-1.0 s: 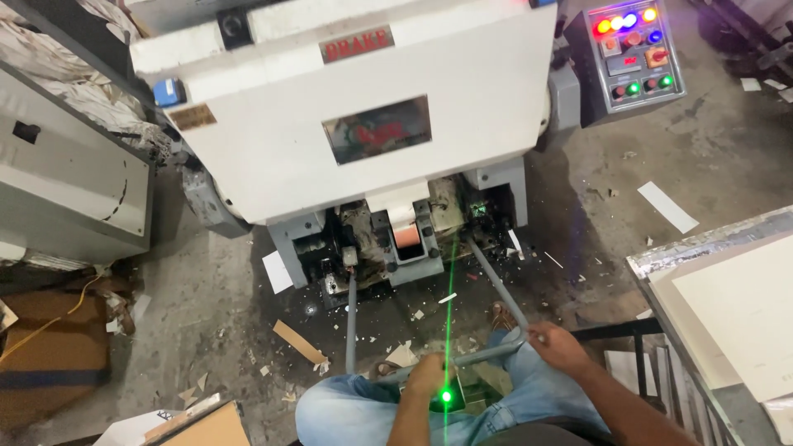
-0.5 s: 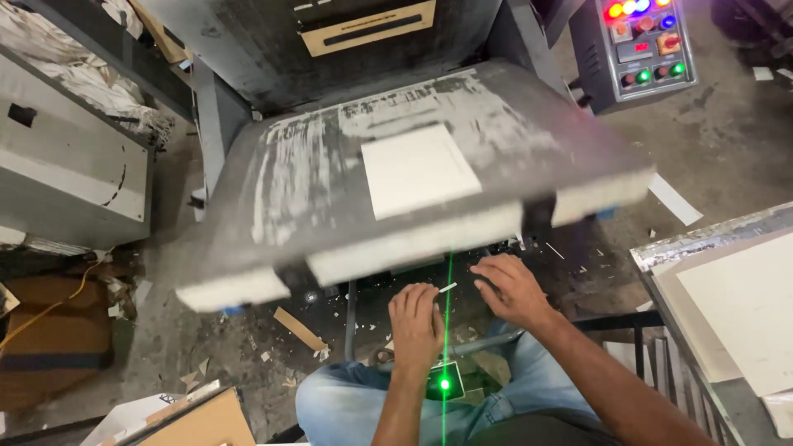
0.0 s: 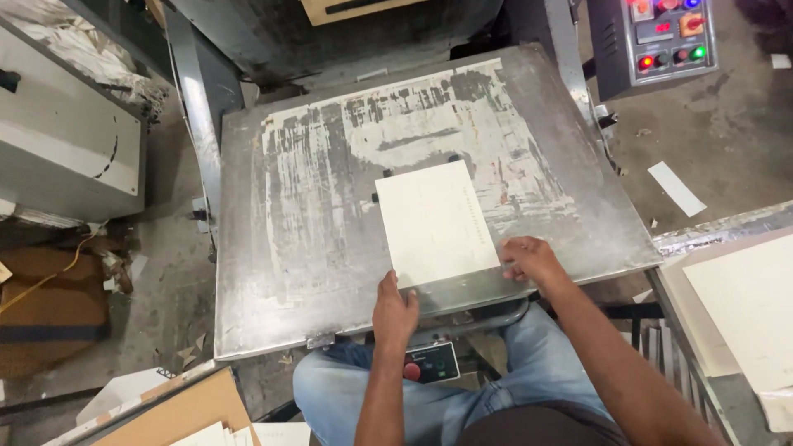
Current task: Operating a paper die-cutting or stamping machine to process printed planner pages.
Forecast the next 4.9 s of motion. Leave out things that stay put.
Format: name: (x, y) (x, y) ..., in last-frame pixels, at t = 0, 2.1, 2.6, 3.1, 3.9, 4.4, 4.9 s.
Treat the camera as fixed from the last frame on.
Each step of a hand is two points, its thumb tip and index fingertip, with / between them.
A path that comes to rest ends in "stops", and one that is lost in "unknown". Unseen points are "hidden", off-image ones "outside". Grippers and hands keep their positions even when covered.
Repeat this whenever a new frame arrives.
cream printed planner sheet: (436, 223) (184, 440) stops
cream printed planner sheet: (751, 307) (751, 307) (751, 307) outside outside (483, 251) (460, 276)
right hand: (503, 246)/(503, 246) (489, 299)/(483, 287) (653, 277)/(659, 265) (714, 331)/(746, 299) (767, 316)/(772, 314) (537, 300)/(530, 296) (521, 295)/(527, 290)

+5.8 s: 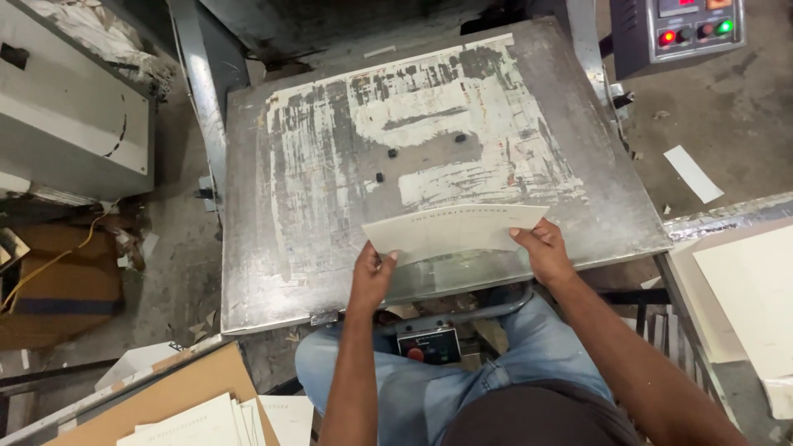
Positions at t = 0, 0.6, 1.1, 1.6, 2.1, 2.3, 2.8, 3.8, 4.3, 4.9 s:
cream printed planner sheet: (455, 232) (452, 230) (450, 222) (455, 195) (444, 206) (441, 204) stops
left hand: (393, 253)/(391, 240) (396, 263)/(396, 252) (384, 252)/(382, 242) (425, 264)/(427, 259) (415, 265)/(407, 249) (408, 261)/(398, 243) (408, 266)/(396, 240) (406, 266)/(394, 244) (404, 275)/(398, 268) (450, 351)/(444, 328)
right hand: (514, 230)/(509, 217) (523, 223)/(520, 204) (529, 206)/(523, 197) (528, 221)/(523, 218) (503, 235)/(504, 225) (495, 238)/(495, 222) (489, 250)/(489, 221) stops

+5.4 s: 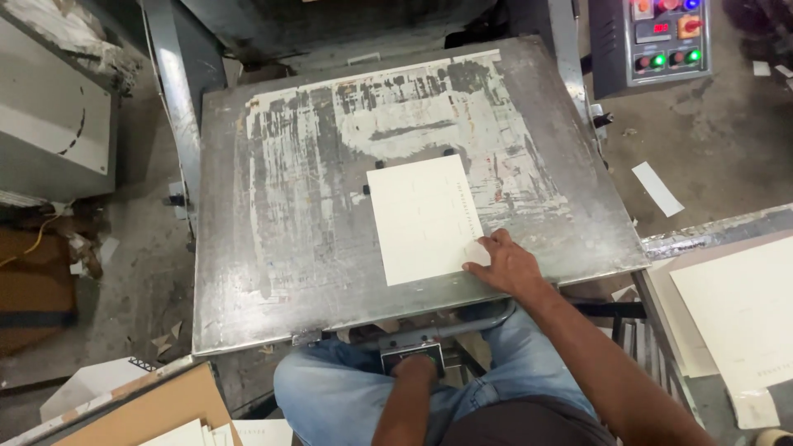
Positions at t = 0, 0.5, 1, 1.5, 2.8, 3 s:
cream printed planner sheet: (428, 219) (417, 161) hidden hidden (427, 225) (427, 226)
left hand: (435, 381)/(428, 370) (437, 364)/(439, 354) (437, 357)/(441, 347) (443, 356)/(441, 344) (399, 318)/(394, 286) (398, 319)/(394, 287)
right hand: (467, 268)/(482, 239) (456, 195)/(478, 175) (481, 342)/(475, 326) (480, 353)/(471, 336) (503, 272)/(501, 262) (503, 256)/(501, 252)

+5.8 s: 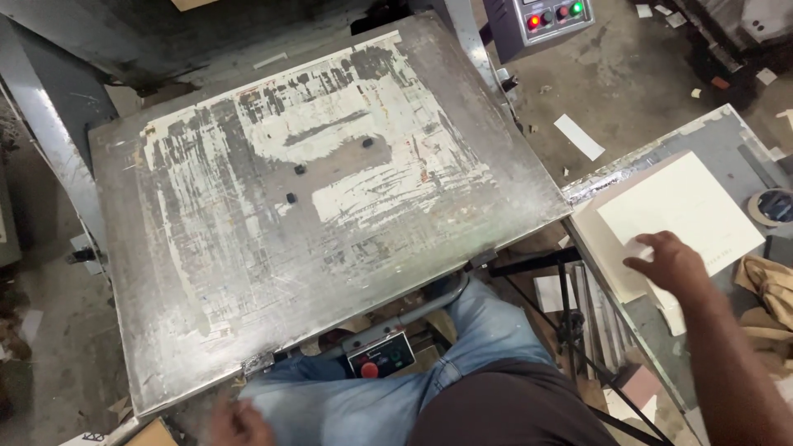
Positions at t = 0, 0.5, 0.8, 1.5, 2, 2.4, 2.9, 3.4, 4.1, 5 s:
cream printed planner sheet: (682, 223) (685, 220) (694, 218) (376, 287) (381, 285) (375, 256) (367, 258) (367, 258) (366, 259) (358, 227)
left hand: (257, 399)/(245, 382) (365, 339)/(355, 321) (368, 345)/(362, 327) (380, 319)/(402, 314) (408, 319)/(422, 315) (323, 274)/(287, 250) (319, 284)/(314, 271) (322, 287)/(320, 277) (302, 280)/(293, 265) (346, 287)/(335, 273)
right hand: (626, 263)/(642, 241) (638, 260)/(651, 242) (653, 247)/(658, 246) (453, 306)/(436, 297) (445, 270)/(440, 264) (444, 237)/(434, 227) (431, 232)/(424, 219) (437, 228)/(431, 210) (440, 208)/(434, 203) (428, 235)/(428, 228)

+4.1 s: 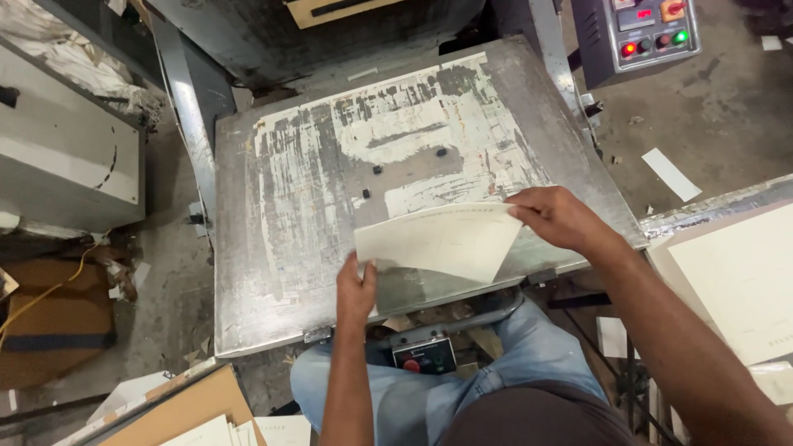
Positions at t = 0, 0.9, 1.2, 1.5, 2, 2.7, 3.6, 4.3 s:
cream printed planner sheet: (440, 240) (435, 218) (432, 217) (433, 216) (431, 216) (431, 216) (431, 212) (426, 208)
left hand: (370, 260)/(364, 246) (407, 276)/(398, 262) (400, 274)/(391, 258) (403, 279)/(391, 255) (400, 280)/(387, 255) (397, 279)/(386, 259) (448, 369)/(435, 352) (452, 347)/(439, 346)
right hand: (512, 214)/(507, 209) (493, 243)/(494, 237) (481, 259)/(485, 230) (482, 259)/(482, 228) (482, 260)/(480, 229) (480, 259)/(477, 230) (481, 256)/(482, 228) (463, 239)/(478, 218)

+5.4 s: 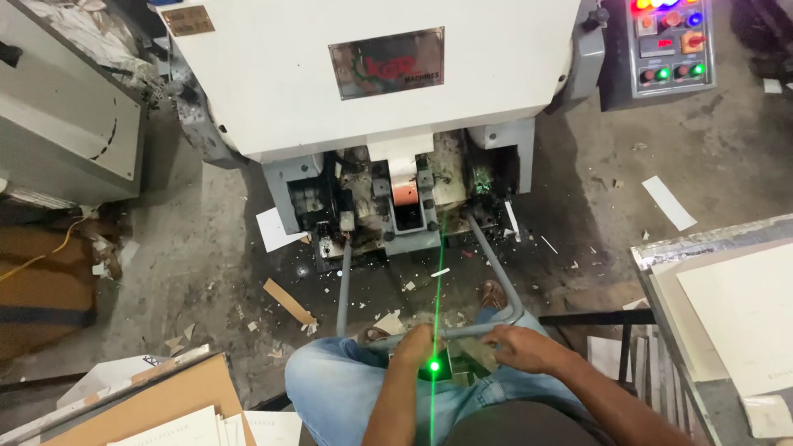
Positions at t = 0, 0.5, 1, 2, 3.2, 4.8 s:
cream printed planner sheet: hidden hidden (435, 160) (443, 217) (162, 407) hidden
cream printed planner sheet: (746, 317) (746, 317) (746, 317) (746, 317) (746, 317) outside
left hand: (444, 346)/(437, 341) (447, 340)/(441, 335) (444, 340)/(442, 333) (409, 313)/(405, 275) outside (329, 341)/(318, 329)
right hand: (495, 357)/(487, 340) (480, 360)/(472, 346) (477, 347)/(466, 334) (498, 236)/(500, 246) (437, 315)/(428, 303) (724, 345)/(737, 330)

